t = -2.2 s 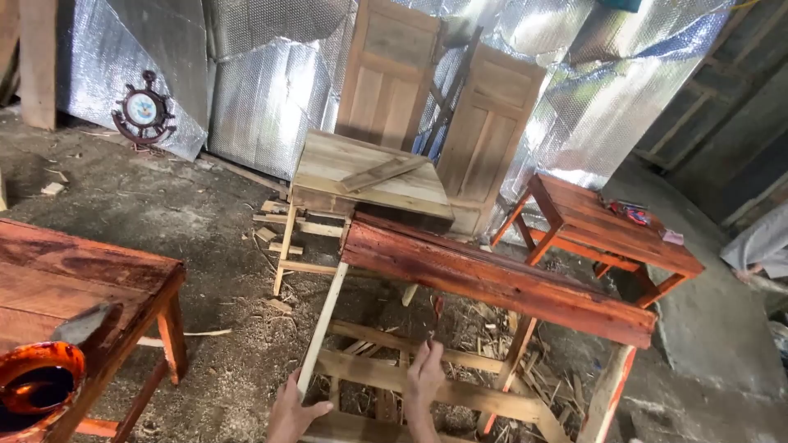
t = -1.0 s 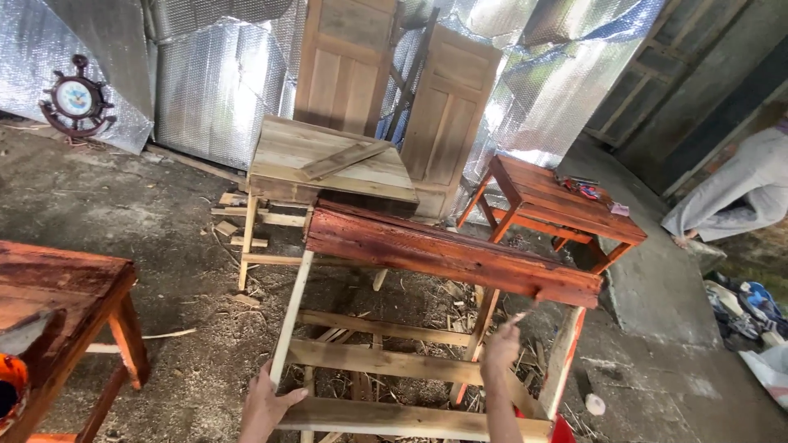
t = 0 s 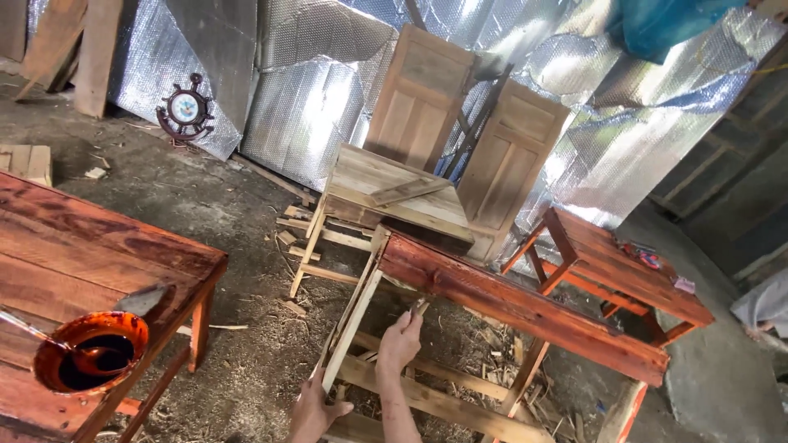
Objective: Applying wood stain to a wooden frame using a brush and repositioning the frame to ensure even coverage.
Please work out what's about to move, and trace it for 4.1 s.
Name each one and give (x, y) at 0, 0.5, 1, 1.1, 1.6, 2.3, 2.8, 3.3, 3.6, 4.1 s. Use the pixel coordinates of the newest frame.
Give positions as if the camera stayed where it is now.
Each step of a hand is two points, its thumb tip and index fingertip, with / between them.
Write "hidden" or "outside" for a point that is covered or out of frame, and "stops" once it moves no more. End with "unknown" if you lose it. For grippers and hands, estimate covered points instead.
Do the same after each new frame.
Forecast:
small stain brush: (419, 308) (396, 303) (414, 268) (416, 259) (417, 280) (444, 265) (462, 274) (457, 277) (431, 276) (492, 332)
right hand: (410, 316)/(409, 312) (397, 316)/(392, 319) (427, 279)/(429, 288) (426, 267)/(436, 277) (430, 288)/(435, 294) (455, 272)/(461, 274) (468, 287)/(477, 280) (470, 285)/(473, 282) (444, 284)/(452, 295) (494, 343)/(493, 339)

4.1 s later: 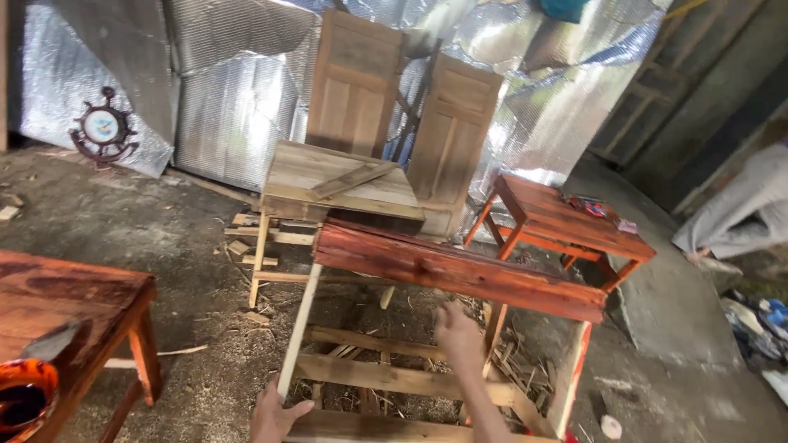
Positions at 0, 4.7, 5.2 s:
small stain brush: (440, 302) (590, 316) (578, 342)
right hand: (442, 312)/(442, 309) (584, 335)/(579, 336) (567, 361)/(554, 361)

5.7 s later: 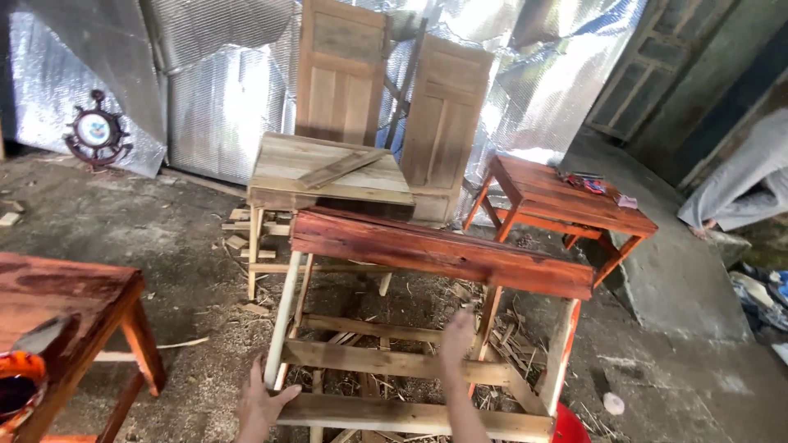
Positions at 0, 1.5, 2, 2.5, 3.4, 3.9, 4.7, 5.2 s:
partly stained wooden table frame: (412, 335) (400, 328) (400, 337) (400, 346) (412, 356) (408, 357) (411, 352) (416, 340)
small stain brush: (474, 295) (329, 309) (402, 389) outside outside outside (486, 429) (418, 278)
left hand: (302, 386)/(255, 359) (276, 368)/(275, 357) (284, 381)/(272, 364) (291, 394)/(262, 352) outside/(250, 413) outside/(251, 425) (291, 356)/(256, 332) (295, 356)/(282, 343)
right hand: (467, 310)/(450, 321) (332, 333)/(322, 343) unknown

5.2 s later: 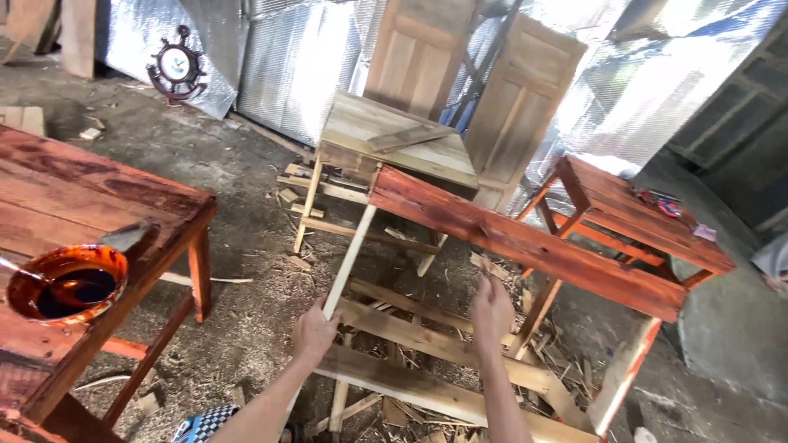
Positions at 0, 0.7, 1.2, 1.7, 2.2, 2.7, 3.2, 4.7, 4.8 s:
small stain brush: (485, 262) (463, 238) (434, 231) (449, 239) (486, 241) (471, 252) (503, 281) (588, 305) (559, 287)
right hand: (485, 283)/(474, 280) (464, 259)/(462, 260) (444, 258)/(439, 264) (458, 269)/(453, 267) (489, 271)/(487, 272) (467, 281)/(460, 286) (485, 300)/(473, 300) (554, 320)/(535, 321) (528, 307)/(509, 311)

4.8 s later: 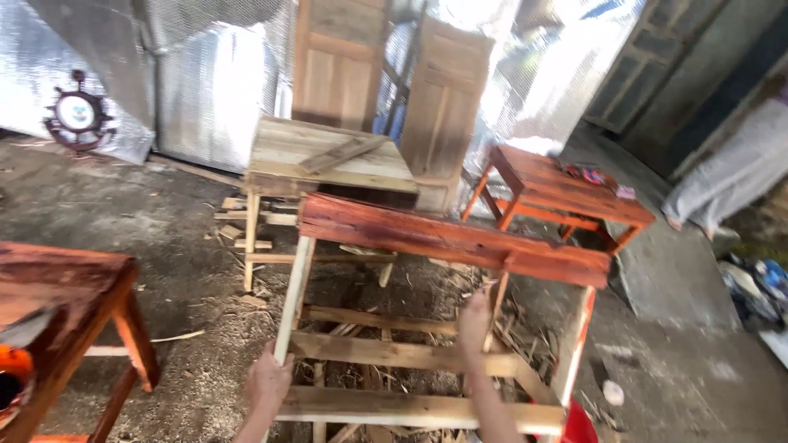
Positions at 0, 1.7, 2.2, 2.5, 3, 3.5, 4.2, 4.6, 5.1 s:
partly stained wooden table frame: (425, 326) (429, 344) (429, 344) (429, 344) (429, 344) (429, 344) (429, 344) (429, 344) (426, 338)
small stain brush: (496, 278) outside outside outside outside stops
piece of sandpaper: (27, 327) (27, 327) (27, 327) (53, 308) (49, 308) (381, 411) outside outside (521, 433)
left hand: (294, 358)/(279, 345) outside outside (66, 304)/(51, 294) (32, 310)/(46, 325) (386, 406)/(397, 369) outside outside (311, 364)/(267, 334)

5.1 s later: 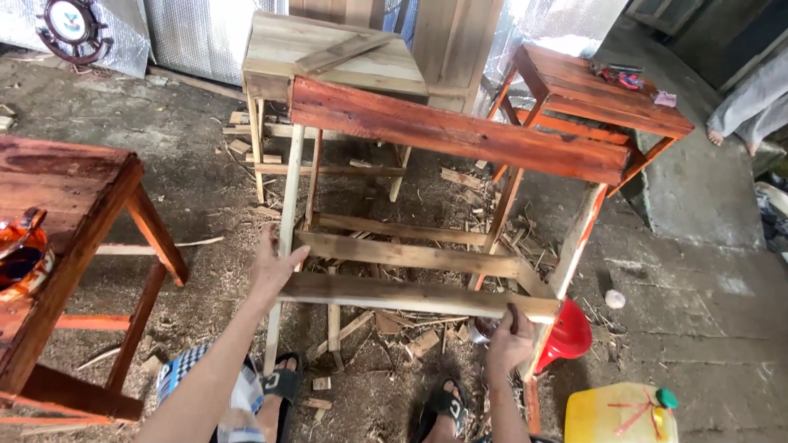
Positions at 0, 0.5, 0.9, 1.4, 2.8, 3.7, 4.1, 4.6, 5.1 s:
piece of sandpaper: (512, 319) (464, 304) (472, 304) (421, 294) (457, 301) (536, 299) (513, 303) (539, 308) (548, 306)
left hand: (310, 248)/(268, 223) (306, 258)/(279, 226) (295, 261)/(272, 226) stops
right hand: (511, 310)/(515, 308) (467, 305)/(446, 317) (468, 302)/(460, 304) (444, 309)/(429, 288) (456, 334)/(459, 299) (539, 303)/(540, 297) (509, 323)/(519, 295) (525, 316)/(541, 295) (536, 327)/(551, 296)

